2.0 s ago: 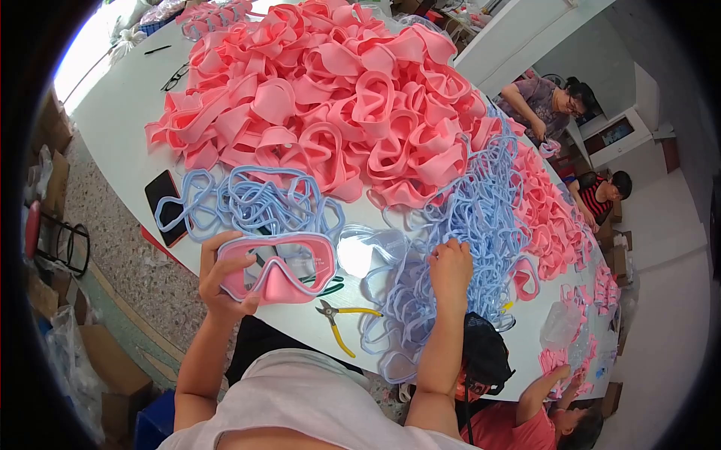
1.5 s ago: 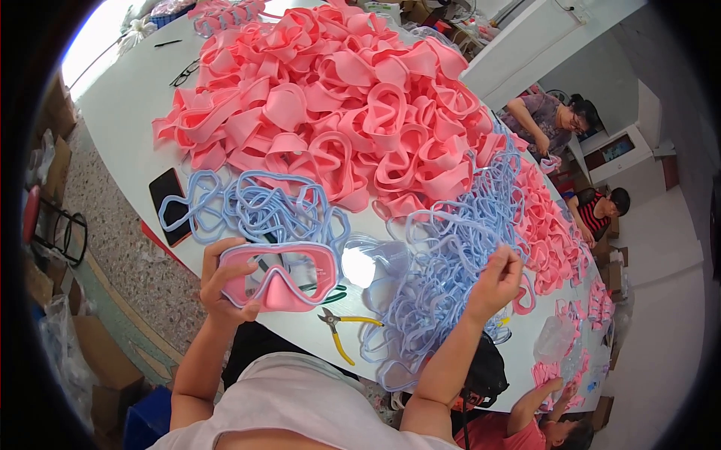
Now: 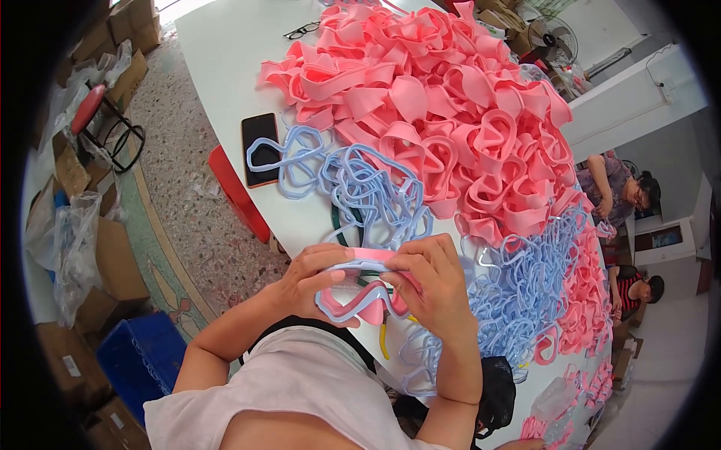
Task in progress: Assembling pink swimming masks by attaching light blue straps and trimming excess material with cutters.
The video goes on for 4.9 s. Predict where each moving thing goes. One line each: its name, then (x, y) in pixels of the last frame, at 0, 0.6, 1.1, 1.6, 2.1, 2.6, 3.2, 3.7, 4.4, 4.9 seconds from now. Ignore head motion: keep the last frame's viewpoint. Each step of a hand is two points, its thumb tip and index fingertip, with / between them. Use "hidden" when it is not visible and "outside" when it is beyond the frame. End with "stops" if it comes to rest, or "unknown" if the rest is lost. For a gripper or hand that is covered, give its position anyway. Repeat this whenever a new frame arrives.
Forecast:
pink swimming mask with blue frame: (363, 288) (361, 279) (365, 278) (358, 286) (341, 283) (330, 275) (283, 247) (271, 240) (294, 257) (301, 245)
thin light blue retaining ring: (363, 288) (366, 286) (364, 285) (356, 292) (339, 286) (328, 277) (284, 257) (271, 250) hidden hidden
green-handled metal pliers: hidden hidden hidden hidden hidden hidden (351, 277) (390, 276) (379, 249) (381, 246)
left hand: (363, 320)/(343, 271) (346, 330)/(356, 272) (356, 293)/(366, 272) (347, 295)/(354, 277) (331, 291)/(336, 271) (308, 280)/(315, 262) (264, 264)/(265, 242) (254, 256)/(253, 235) (287, 273)/(291, 256) (294, 265)/(296, 246)
right hand: (389, 276)/(396, 261) (388, 294)/(393, 271) (374, 299)/(383, 277) (376, 300)/(381, 284) (360, 293)/(364, 278) (366, 290)/(369, 267) (373, 286)/(372, 276) (417, 290)/(407, 266) (410, 240)/(413, 240) (412, 240)/(410, 231)

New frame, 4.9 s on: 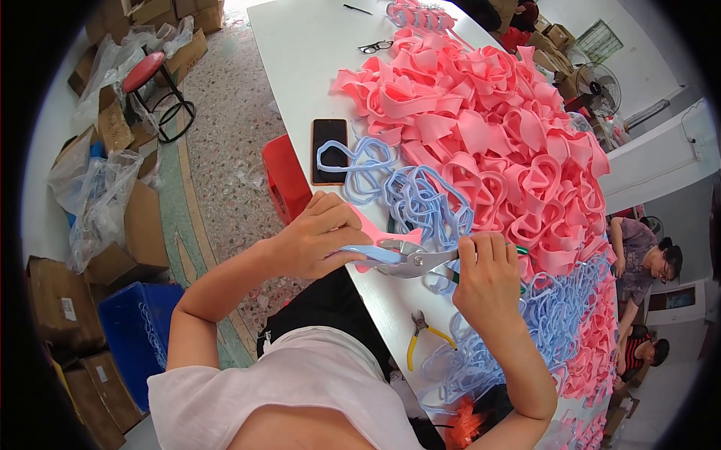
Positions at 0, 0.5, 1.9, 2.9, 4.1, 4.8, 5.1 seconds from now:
pink swimming mask with blue frame: (372, 244) (358, 226) (409, 260) (410, 277) (414, 278) (419, 249) (434, 247)
green-handled metal pliers: (439, 259) (445, 263) (422, 308) stops
left hand: (359, 261)/(368, 243) (337, 234)/(341, 218) (405, 246)/(408, 236) (412, 267)/(423, 246) (404, 244)/(408, 233) (395, 238)/(394, 223) (416, 247)/(424, 230)
right hand: (467, 258)/(467, 249) (460, 271)/(469, 261) (424, 246)/(427, 228) (422, 265)/(429, 252) (430, 294)/(436, 284) (418, 269)/(431, 256) (430, 266)/(440, 252)

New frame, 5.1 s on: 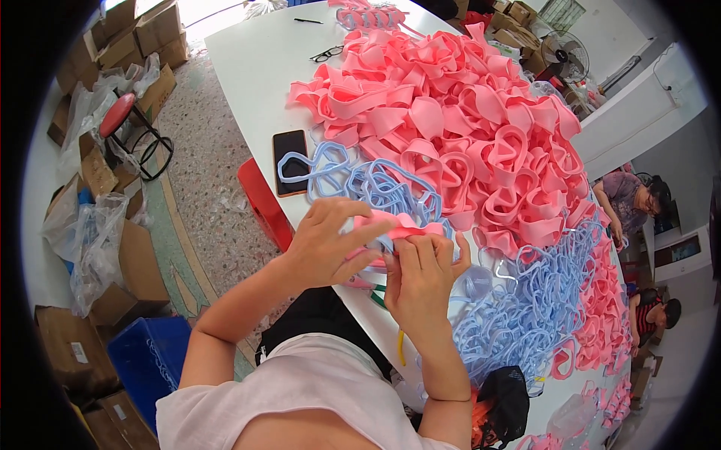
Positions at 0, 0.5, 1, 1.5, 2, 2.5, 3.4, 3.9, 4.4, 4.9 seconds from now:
pink swimming mask with blue frame: (389, 236) (394, 242) (389, 244) (397, 249) (403, 240) (401, 240) (305, 200) (323, 220) (324, 218) (330, 214)
green-handled metal pliers: (377, 295) (377, 295) (377, 295) (377, 295) (377, 295) (377, 295) (385, 276) (396, 238) (401, 236) (405, 229)
left hand: (369, 239)/(372, 220) (375, 260)/(378, 244) (382, 264)/(385, 249) (391, 267)/(392, 260) (396, 255)/(398, 238) (387, 254)/(391, 236) (296, 218)/(287, 207) (308, 240)/(308, 225) (314, 238)/(310, 224) (316, 233)/(314, 219)
right hand: (391, 256)/(397, 240) (386, 264)/(391, 249) (410, 263)/(411, 253) (414, 269)/(410, 258) (411, 260)/(413, 242) (418, 259)/(427, 242) (419, 300)/(416, 282) (447, 249)/(434, 223) (446, 233)/(446, 226) (448, 231)/(452, 225)

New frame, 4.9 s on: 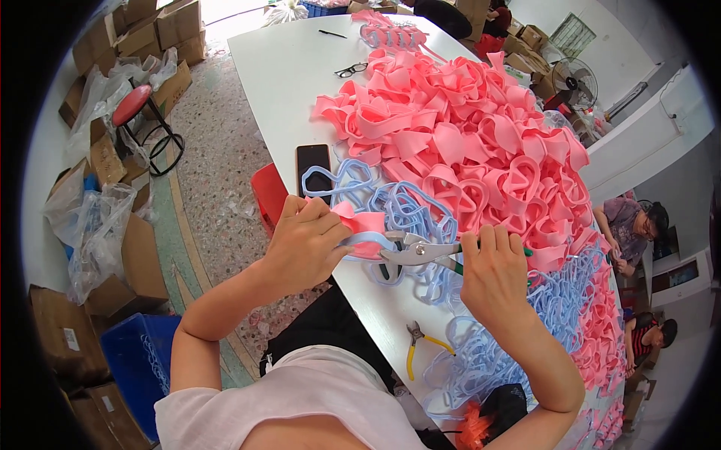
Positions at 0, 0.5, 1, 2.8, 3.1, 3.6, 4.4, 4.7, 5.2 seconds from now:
pink swimming mask with blue frame: (360, 232) (364, 236) (373, 240) (367, 196) (360, 202) (359, 244) (399, 297) (419, 254) (401, 276)
green-handled metal pliers: (437, 252) (446, 235) (431, 237) (436, 234) (435, 244) (385, 310) (398, 315) (405, 318) (405, 318)
left hand: (345, 249)/(345, 236) (356, 249)/(351, 238) (361, 257)/(363, 239) (325, 203)/(315, 174) (320, 204)/(323, 193) (335, 213)/(339, 214) (392, 251)/(407, 232) (392, 246)/(396, 216) (397, 255)/(420, 238)
right hand: (469, 254)/(473, 249) (479, 242)/(482, 225) (459, 222)/(461, 208) (447, 259)/(449, 245) (447, 271)/(447, 255) (401, 324)/(411, 312) (428, 277)/(408, 272) (450, 276)/(435, 245) (454, 265)/(438, 257)

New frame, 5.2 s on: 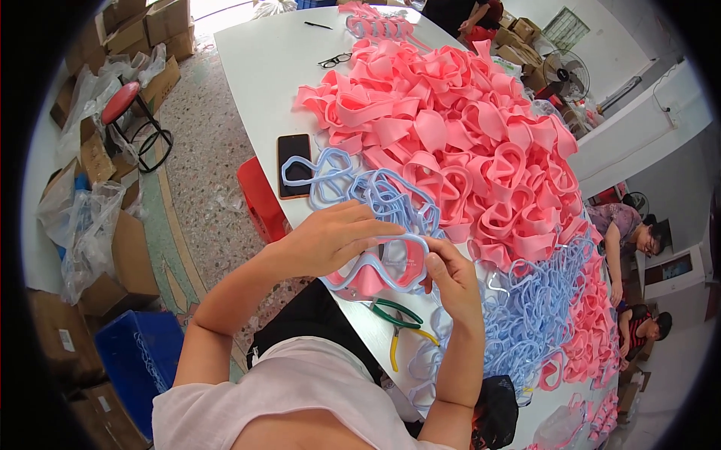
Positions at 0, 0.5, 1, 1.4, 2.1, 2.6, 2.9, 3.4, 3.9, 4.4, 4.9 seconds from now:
pink swimming mask with blue frame: (376, 265) (392, 219) (390, 219) (394, 220) (403, 217) (423, 230) (448, 262) (488, 302) (593, 360) hidden hidden
left hand: (371, 243)/(395, 226) (393, 262)/(394, 245) (380, 259)/(383, 257) (383, 253)/(383, 244) (382, 278)/(398, 269) (385, 215)/(390, 188) (412, 242)/(402, 224) (455, 301)/(450, 280) (408, 218)/(405, 188) (375, 218)/(371, 194) (363, 225)/(364, 204)
right hand: (431, 254)/(416, 246) (429, 254)/(436, 238) (423, 260)/(434, 243) (410, 265)/(426, 249) (433, 261)/(445, 246) (459, 262)/(468, 247) (478, 267)/(484, 268) (503, 324)/(524, 318) (587, 371)/(579, 371) (571, 305)/(582, 295) (444, 173)/(448, 162)

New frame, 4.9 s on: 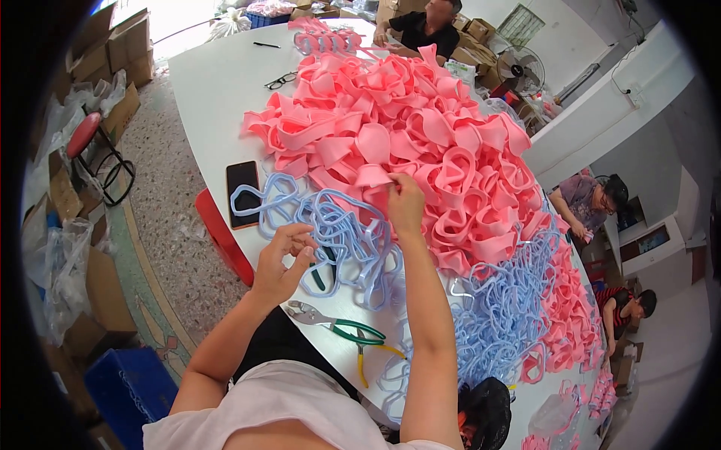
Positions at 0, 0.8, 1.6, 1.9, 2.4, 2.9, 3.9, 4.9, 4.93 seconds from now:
pink silicone mask skirt: (374, 180) (322, 235) (311, 257) (302, 257) (302, 264) (300, 255) (296, 249) (320, 260) (322, 260)
light blue plastic mask frame: hidden (360, 234) (390, 265) (331, 267) (331, 274) (313, 281) (299, 253) (320, 259) (322, 259)
left hand: (309, 250)/(308, 228) (287, 222)/(309, 215) (302, 264)/(314, 252) (280, 263)/(300, 259) (278, 261)/(293, 266) (280, 248)/(290, 232) (254, 243)/(267, 233) (272, 249)/(279, 243) (279, 251)/(285, 242)
right hand: (391, 185)/(394, 174) (360, 250)/(364, 234) (394, 258)/(386, 252) (360, 275)/(347, 279) (355, 238)/(351, 260) (295, 263)/(306, 253) (326, 241)/(329, 214) (353, 245)/(358, 213) (355, 246)/(362, 214)

